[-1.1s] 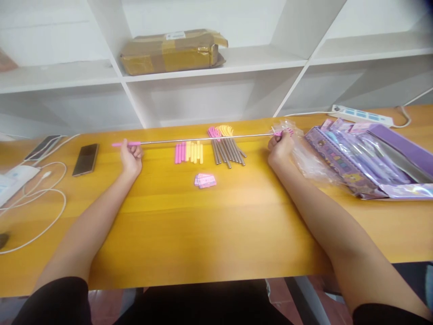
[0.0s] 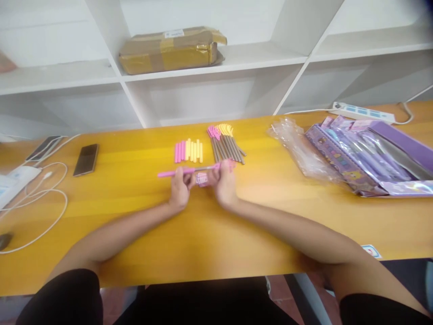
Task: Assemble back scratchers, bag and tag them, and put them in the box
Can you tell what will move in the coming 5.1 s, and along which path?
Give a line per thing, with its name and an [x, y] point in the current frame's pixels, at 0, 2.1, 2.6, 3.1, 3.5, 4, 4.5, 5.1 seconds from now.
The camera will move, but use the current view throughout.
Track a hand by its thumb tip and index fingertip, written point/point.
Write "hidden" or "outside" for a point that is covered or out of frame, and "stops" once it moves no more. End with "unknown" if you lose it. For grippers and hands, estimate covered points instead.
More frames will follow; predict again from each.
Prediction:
pink telescopic back scratcher: [198, 170] [204, 154] [200, 159] [231, 153] [227, 160] [215, 164] [210, 169] [212, 170]
clear plastic sleeve bag: hidden [186, 173] [163, 179] [161, 172] [151, 166] [146, 170] [143, 162] [146, 161]
left hand: [176, 160]/[177, 178] [205, 201]/[206, 181] [189, 168]/[199, 180] [186, 167]/[196, 177] [178, 161]/[186, 165] [188, 164]/[192, 164] [186, 162]/[185, 160] [177, 154]/[180, 157]
right hand: [233, 150]/[229, 170] [190, 205]/[177, 190] [212, 168]/[211, 173] [235, 147]/[229, 158] [226, 153]/[218, 160] [214, 164]/[215, 175] [210, 171]/[213, 177] [212, 171]/[219, 177]

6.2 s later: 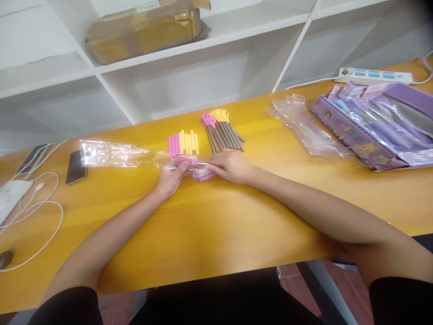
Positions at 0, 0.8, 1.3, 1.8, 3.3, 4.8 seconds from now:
pink telescopic back scratcher: [202, 163] [190, 158] [179, 158] [164, 169] [168, 158] [167, 160]
clear plastic sleeve bag: [132, 157] [138, 158] [147, 159] [149, 169] [159, 153] [153, 153]
left hand: [188, 161]/[190, 162] [176, 153]/[180, 155] [177, 152]/[181, 155] [193, 168]/[195, 167] [198, 169]/[200, 174] [200, 173]/[201, 174]
right hand: [206, 167]/[211, 171] [208, 163]/[213, 163] [206, 161]/[207, 158] [205, 171]/[211, 167] [204, 171]/[207, 168] [201, 181]/[204, 172]

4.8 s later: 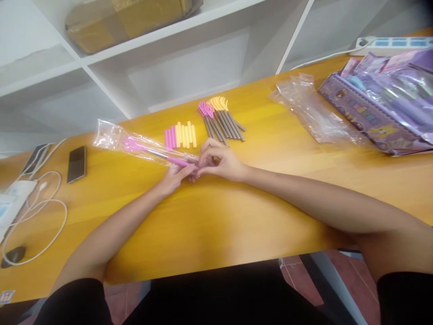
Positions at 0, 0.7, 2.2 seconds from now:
left hand: [196, 166]/[198, 168] [201, 170]/[199, 169] [205, 175]/[202, 176]
right hand: [197, 175]/[201, 165] [199, 171]/[200, 154] [201, 159]/[207, 171]

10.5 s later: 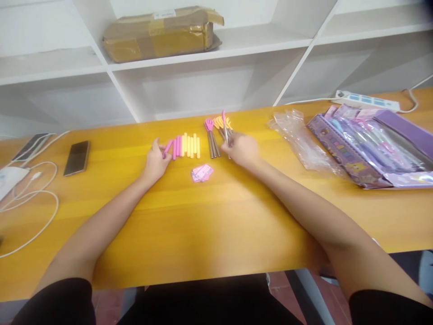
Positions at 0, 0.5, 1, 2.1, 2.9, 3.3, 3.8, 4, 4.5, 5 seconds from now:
pink handle grip: [167, 148] [170, 146] [192, 164] [187, 164] [195, 172] [191, 169] [186, 173] [187, 172] [189, 166] [166, 151]
metal rod with pink claw: [225, 131] [232, 142] [228, 146] [229, 149] [228, 163] [221, 156] [218, 162] [217, 162] [214, 151] [243, 122]
left hand: [167, 156]/[160, 138] [170, 151]/[174, 151] [188, 167]/[190, 165] [185, 167]/[188, 163] [194, 175]/[196, 171] [191, 171]/[192, 168] [193, 172]/[193, 173] [193, 172]/[192, 173] [193, 167]/[192, 172] [167, 152]/[169, 156]
right hand: [226, 144]/[229, 148] [217, 145]/[220, 149] [224, 138]/[220, 148] [220, 146]/[211, 156] [210, 165]/[200, 172] [218, 154]/[205, 162] [209, 162]/[199, 168] [209, 162]/[199, 168] [222, 143]/[213, 151] [308, 95]/[299, 101]

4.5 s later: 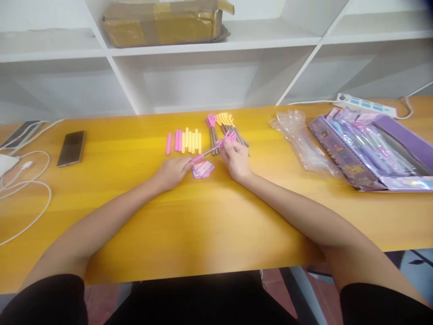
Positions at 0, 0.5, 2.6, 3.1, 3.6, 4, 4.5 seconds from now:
pink handle grip: [195, 160] [171, 145] [135, 121] [157, 115] [171, 110] [175, 114] [162, 108]
metal rod with pink claw: [216, 147] [247, 119] [213, 119] [211, 110] [199, 108] [201, 109] [198, 105]
left hand: [194, 163]/[192, 168] [167, 147]/[169, 151] [121, 109]/[135, 120] [148, 104]/[159, 114] [163, 104]/[173, 108] [164, 105]/[174, 112] [140, 100]/[153, 106]
right hand: [225, 139]/[215, 148] [313, 95]/[304, 100] [285, 104]/[278, 112] [260, 96]/[248, 96] [217, 100]/[203, 104] [216, 98]/[204, 104] [226, 98]/[219, 103]

